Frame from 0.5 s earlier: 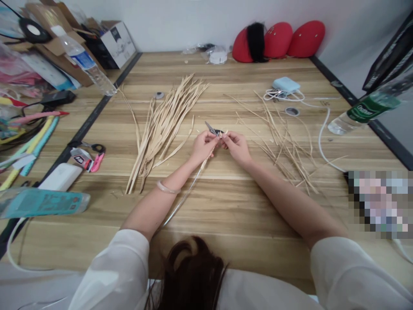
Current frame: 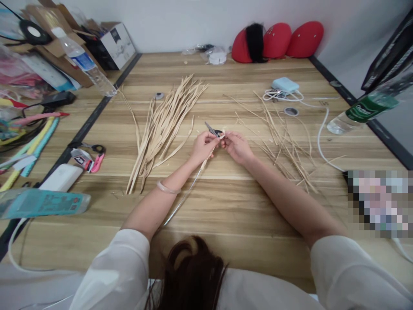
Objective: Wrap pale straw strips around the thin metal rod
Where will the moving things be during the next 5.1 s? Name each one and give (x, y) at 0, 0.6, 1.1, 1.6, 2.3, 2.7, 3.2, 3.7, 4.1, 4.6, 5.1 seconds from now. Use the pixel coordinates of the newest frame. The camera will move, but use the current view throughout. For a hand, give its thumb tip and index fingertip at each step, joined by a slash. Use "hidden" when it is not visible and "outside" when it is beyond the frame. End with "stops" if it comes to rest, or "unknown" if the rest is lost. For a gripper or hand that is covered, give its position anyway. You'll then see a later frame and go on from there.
pale straw strip: (222, 137) (223, 138) (223, 140) (222, 139) (220, 137) (219, 139) (219, 140) (217, 140) stops
left hand: (220, 139)/(217, 140) (224, 141)/(219, 142) (225, 142)/(220, 142) (223, 141)/(221, 137) (219, 137)/(217, 136) (221, 140)/(218, 137) (218, 138)/(216, 137) (213, 136)/(212, 134) (210, 134)/(209, 133) (208, 127)/(211, 135) (212, 133)/(211, 139)
right hand: (224, 131)/(223, 136) (224, 130)/(224, 138) (223, 130)/(224, 140) (222, 130)/(222, 141) (222, 137)/(227, 145) (221, 140)/(229, 149) (222, 141)/(229, 149) (221, 141)/(228, 149) (221, 141)/(228, 149) stops

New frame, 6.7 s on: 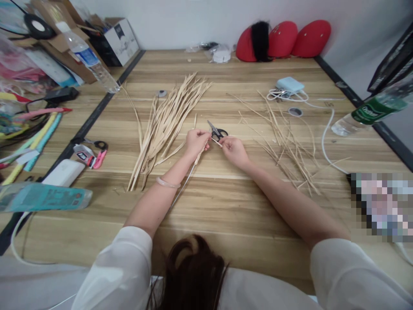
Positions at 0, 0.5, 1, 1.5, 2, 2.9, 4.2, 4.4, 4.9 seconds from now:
right hand: (224, 147)/(228, 152) (217, 145)/(219, 150) (218, 150)/(214, 144) (221, 152)/(218, 153) (221, 150)/(219, 153) (223, 139)/(223, 141) (226, 136)/(229, 133) stops

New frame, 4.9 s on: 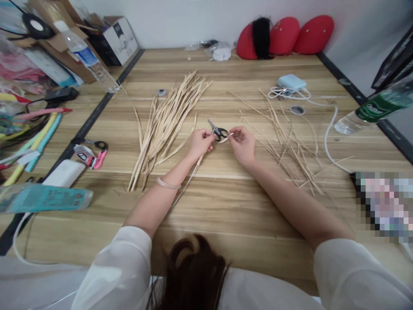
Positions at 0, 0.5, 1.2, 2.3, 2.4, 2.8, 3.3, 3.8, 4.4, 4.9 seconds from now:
right hand: (228, 136)/(230, 132) (228, 137)/(231, 131) (227, 136)/(227, 136) (222, 142)/(222, 143) (221, 142)/(221, 143) (220, 143)/(220, 145) (220, 143)/(220, 146) (219, 142)/(219, 144) (224, 142)/(220, 141) (226, 139)/(223, 139)

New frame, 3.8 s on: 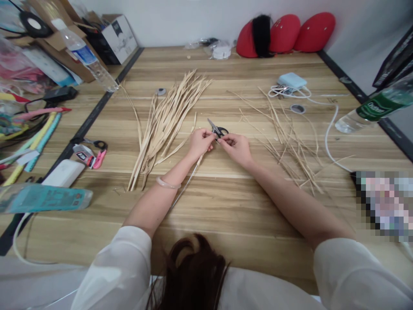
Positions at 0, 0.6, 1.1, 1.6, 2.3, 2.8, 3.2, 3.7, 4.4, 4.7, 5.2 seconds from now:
right hand: (219, 142)/(218, 143) (224, 141)/(219, 140) (226, 138)/(223, 138) (227, 138)/(224, 137) (226, 136)/(227, 134) (229, 138)/(225, 135) (228, 138)/(224, 135) (224, 137)/(225, 135) (225, 136)/(220, 134) stops

